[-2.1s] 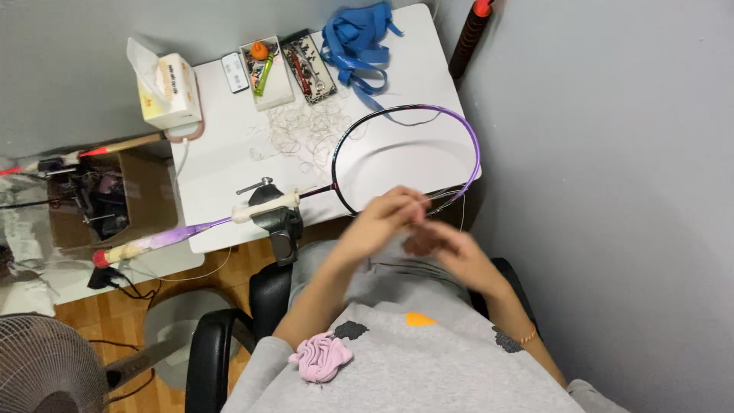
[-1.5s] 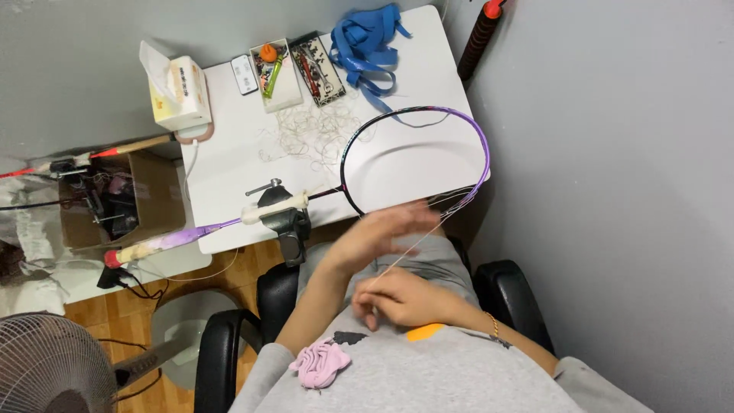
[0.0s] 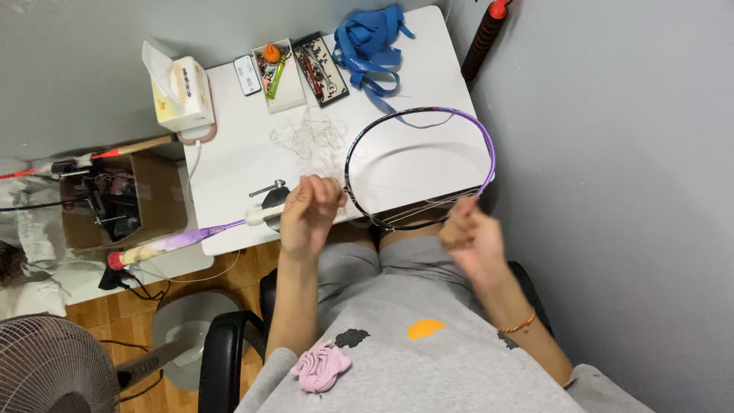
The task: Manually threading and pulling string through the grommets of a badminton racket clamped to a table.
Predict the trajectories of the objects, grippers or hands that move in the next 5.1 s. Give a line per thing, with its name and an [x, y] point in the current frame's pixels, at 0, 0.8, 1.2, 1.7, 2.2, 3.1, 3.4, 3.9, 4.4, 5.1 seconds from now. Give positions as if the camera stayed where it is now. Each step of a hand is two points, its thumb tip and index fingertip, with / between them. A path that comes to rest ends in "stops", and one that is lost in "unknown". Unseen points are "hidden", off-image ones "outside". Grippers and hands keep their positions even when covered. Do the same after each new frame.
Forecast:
white racket string: [384, 218] [333, 206] [395, 222] [372, 219] [378, 220] [415, 209] [420, 214] [402, 221] [402, 214] [382, 218]
left hand: [311, 181]/[325, 207] [249, 209]/[251, 228] [446, 263]/[447, 268] [226, 223]/[233, 246] [169, 219]/[171, 228] [409, 201]/[397, 218] [436, 203]/[426, 214] [510, 24]/[502, 19] [400, 151]/[387, 164] [356, 230]/[359, 226]
right hand: [462, 204]/[461, 210] [480, 203]/[487, 201] [363, 335]/[365, 342] [474, 195]/[459, 204] [476, 180]/[456, 189] [381, 249]/[374, 261] [502, 183]/[485, 180] [499, 193]/[507, 189] [497, 186]/[505, 182] [502, 186]/[510, 179]

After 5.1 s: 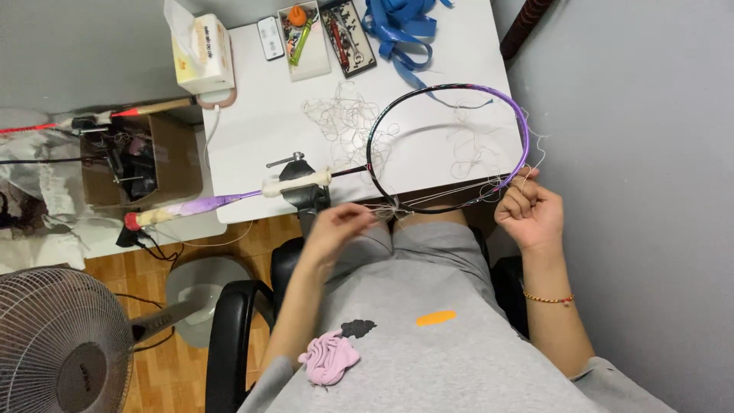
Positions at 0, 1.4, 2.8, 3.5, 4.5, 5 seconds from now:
white racket string: [396, 206] [457, 199] [426, 190] [399, 199] [391, 202] [389, 203]
left hand: [368, 217]/[371, 212] [416, 202]/[432, 200] [366, 189]/[379, 191] [385, 212]/[388, 208] [381, 221]/[376, 217] [367, 213]/[363, 215]
right hand: [524, 181]/[535, 174] [410, 239]/[414, 256] [542, 213]/[552, 197] [406, 208]/[403, 206] [391, 217]/[387, 215] [432, 196]/[421, 204]

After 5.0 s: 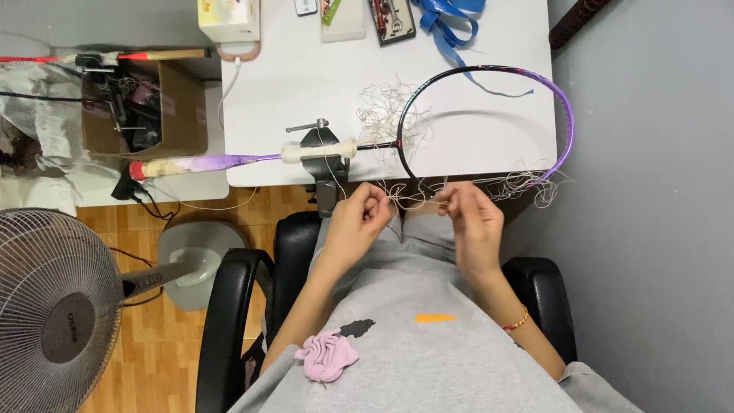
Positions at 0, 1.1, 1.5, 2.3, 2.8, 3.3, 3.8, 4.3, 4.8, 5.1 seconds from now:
left hand: [389, 203]/[383, 205] [399, 208]/[394, 204] [403, 209]/[404, 200] [398, 205]/[399, 199] [402, 207]/[402, 201] [403, 206]/[401, 202] [404, 206]/[401, 204] [400, 207]/[398, 202] [407, 212]/[405, 206] [402, 207]/[399, 203]
right hand: [460, 193]/[446, 201] [414, 214]/[420, 202] [418, 210]/[419, 202] [417, 206]/[416, 198] [410, 207]/[416, 202] stops

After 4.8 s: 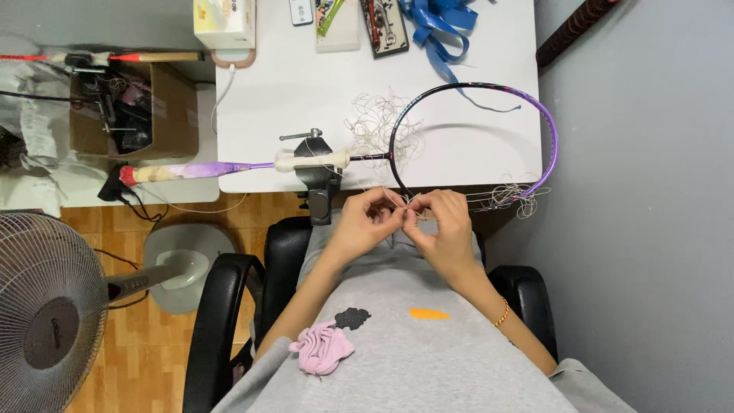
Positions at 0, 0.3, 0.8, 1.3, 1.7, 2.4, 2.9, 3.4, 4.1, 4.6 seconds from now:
white racket string: [406, 203] [405, 201] [403, 201] [403, 202] [400, 202] [406, 202] [433, 197] [510, 213] [531, 224] [483, 219]
left hand: [404, 215]/[402, 210] [399, 211]/[397, 207] [399, 211]/[397, 207] [401, 211]/[398, 207] [394, 207]/[396, 206] [351, 186]/[357, 176] [290, 119]/[296, 120] [441, 191]/[450, 186] [576, 176]/[578, 173] outside/[530, 10]
right hand: [408, 213]/[416, 208] [408, 214]/[413, 206] [408, 212]/[412, 205] [409, 213]/[411, 205] [402, 215]/[405, 204] [439, 200]/[436, 223] [530, 180]/[550, 176] [559, 204]/[556, 209] [657, 203]/[618, 213] [526, 191]/[520, 188]

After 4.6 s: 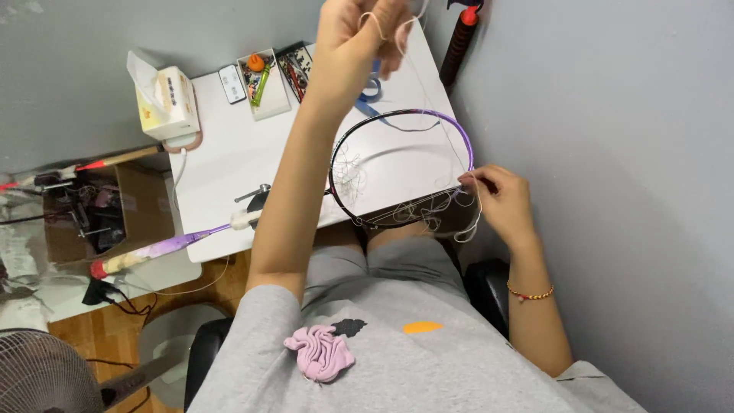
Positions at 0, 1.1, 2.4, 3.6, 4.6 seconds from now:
white racket string: [430, 206] [431, 199] [375, 163] [354, 161] [374, 170]
left hand: outside/[403, 24] [467, 157]/[469, 156] [398, 73]/[398, 103] [344, 44]/[362, 58] [431, 93]/[438, 88]
right hand: [470, 176]/[465, 175] [464, 134]/[459, 142] [461, 180]/[458, 182] [501, 166]/[492, 182] [563, 139]/[565, 149]

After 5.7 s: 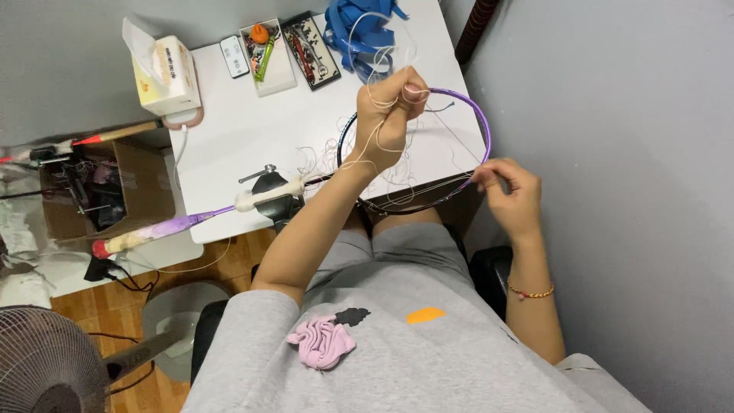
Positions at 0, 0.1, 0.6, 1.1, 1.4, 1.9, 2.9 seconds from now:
white racket string: [384, 143] [382, 144] [358, 143] [493, 185] [372, 161] [489, 181] [439, 175]
left hand: [417, 87]/[418, 106] [417, 88]/[417, 109] [326, 41]/[349, 74] [469, 188]/[498, 181] [341, 72]/[352, 91] [489, 184]/[509, 165] [443, 127]/[461, 122]
right hand: [476, 167]/[476, 173] [480, 168]/[477, 176] [499, 173]/[493, 180] [589, 143]/[563, 153] [473, 168]/[474, 162] [618, 155]/[607, 177] [543, 134]/[529, 132]

